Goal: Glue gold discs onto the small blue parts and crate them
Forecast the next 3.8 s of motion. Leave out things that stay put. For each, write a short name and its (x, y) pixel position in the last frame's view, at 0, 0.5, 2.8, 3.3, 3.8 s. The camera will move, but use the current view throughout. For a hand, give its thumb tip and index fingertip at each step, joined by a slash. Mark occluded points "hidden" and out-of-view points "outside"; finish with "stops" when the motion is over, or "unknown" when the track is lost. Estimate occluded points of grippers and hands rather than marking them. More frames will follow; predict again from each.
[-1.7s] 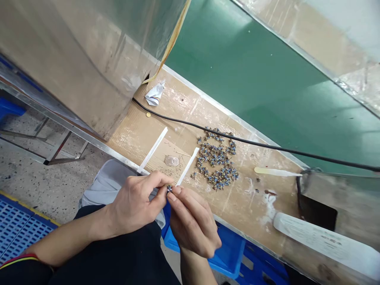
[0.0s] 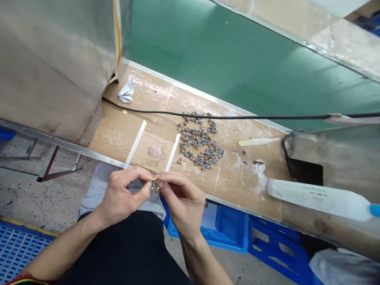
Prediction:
small blue part with gold disc: (155, 185) (167, 192) hidden hidden hidden
left hand: (150, 181)/(152, 184) (165, 190)/(163, 190) unknown
right hand: (157, 180)/(157, 180) (175, 196)/(176, 192) (222, 194)/(225, 195) (268, 201)/(263, 194) (214, 161)/(209, 155)

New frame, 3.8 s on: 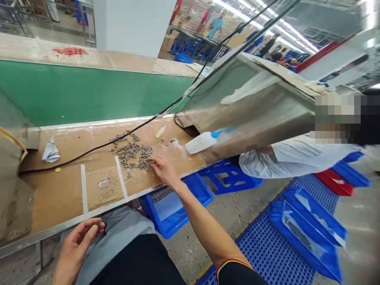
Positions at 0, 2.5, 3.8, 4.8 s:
small blue part: hidden (129, 180) (106, 187) (108, 185)
left hand: (99, 222)/(101, 220) (46, 264)/(54, 251) (91, 206)/(91, 201) (90, 206)/(91, 201)
right hand: (153, 164)/(148, 162) (135, 181)/(128, 179) (113, 186)/(104, 189) (112, 183)/(108, 183)

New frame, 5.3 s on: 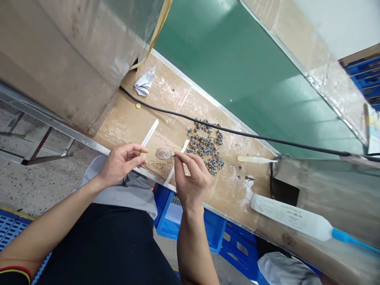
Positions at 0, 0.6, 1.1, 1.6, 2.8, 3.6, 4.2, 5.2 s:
small blue part: (173, 156) (173, 156) (173, 157) (172, 172) (161, 174) (163, 181) (164, 187) (170, 191)
gold disc: (143, 154) (143, 155) (143, 155) (156, 169) (158, 174) (161, 180) (162, 184) (169, 189)
left hand: (148, 157)/(147, 153) (147, 157)/(147, 153) (148, 159)/(147, 153) (158, 174)/(161, 165) (158, 177)/(166, 170) (158, 181)/(169, 177) (157, 183)/(166, 182) (163, 185)/(166, 183)
right hand: (178, 157)/(174, 154) (179, 158)/(173, 154) (179, 160)/(173, 155) (176, 175)/(177, 171) (168, 180)/(166, 176) (167, 188)/(168, 188) (172, 193)/(177, 189) (176, 187)/(174, 185)

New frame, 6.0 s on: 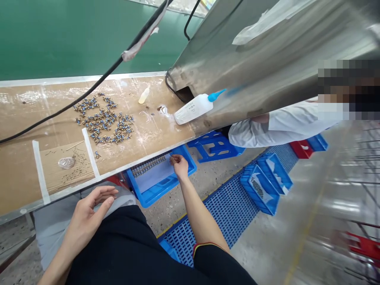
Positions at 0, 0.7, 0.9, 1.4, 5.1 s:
right hand: (170, 153)/(170, 154) (166, 154)/(169, 154) (167, 153)/(170, 153) (168, 149)/(166, 153) (96, 158)/(89, 159)

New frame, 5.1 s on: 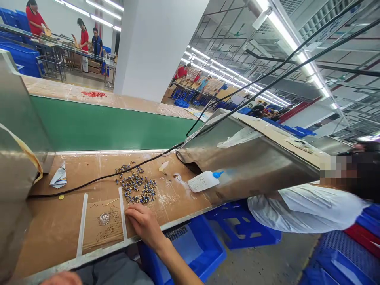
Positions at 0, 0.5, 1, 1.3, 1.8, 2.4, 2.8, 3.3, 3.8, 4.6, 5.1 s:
small blue part: hidden (126, 212) (113, 222) (110, 219) (108, 221) (108, 222) (108, 222) (110, 222) (108, 221) (112, 218) (114, 229)
gold disc: hidden (79, 236) (77, 243) (76, 241) (77, 242) (76, 242) (76, 243) (76, 243) (76, 242) (80, 242) (92, 249)
right hand: (130, 215)/(123, 215) (130, 216)/(124, 215) (118, 221)/(113, 222) (114, 219)/(109, 222) (113, 221)/(107, 223) (113, 221)/(106, 223) (113, 222)/(107, 225) (114, 221)/(108, 223) (113, 223)/(107, 223) (116, 218)/(112, 218) (117, 228)/(114, 226)

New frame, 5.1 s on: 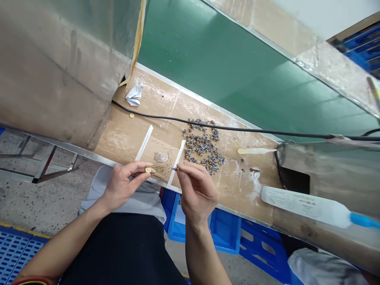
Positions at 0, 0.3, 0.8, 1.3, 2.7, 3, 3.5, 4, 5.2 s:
small blue part: (175, 169) (163, 176) (157, 179) (158, 180) (161, 195) (160, 194) (163, 195) (164, 193) (166, 198)
gold disc: (148, 169) (152, 174) (153, 179) (154, 181) (158, 194) (158, 194) (161, 193) (162, 191) (164, 193)
left hand: (152, 173)/(153, 165) (154, 178)/(160, 168) (155, 182)/(165, 171) (155, 184)/(165, 173) (155, 198)/(163, 198) (155, 197)/(162, 198) (159, 196)/(166, 192) (160, 196)/(171, 190) (164, 197)/(169, 190)
right hand: (180, 171)/(179, 167) (168, 178)/(166, 179) (165, 180)/(161, 180) (165, 181)/(160, 182) (169, 208)/(159, 208) (165, 207)/(157, 208) (165, 209)/(162, 212) (162, 209)/(163, 210) (168, 206)/(171, 209)

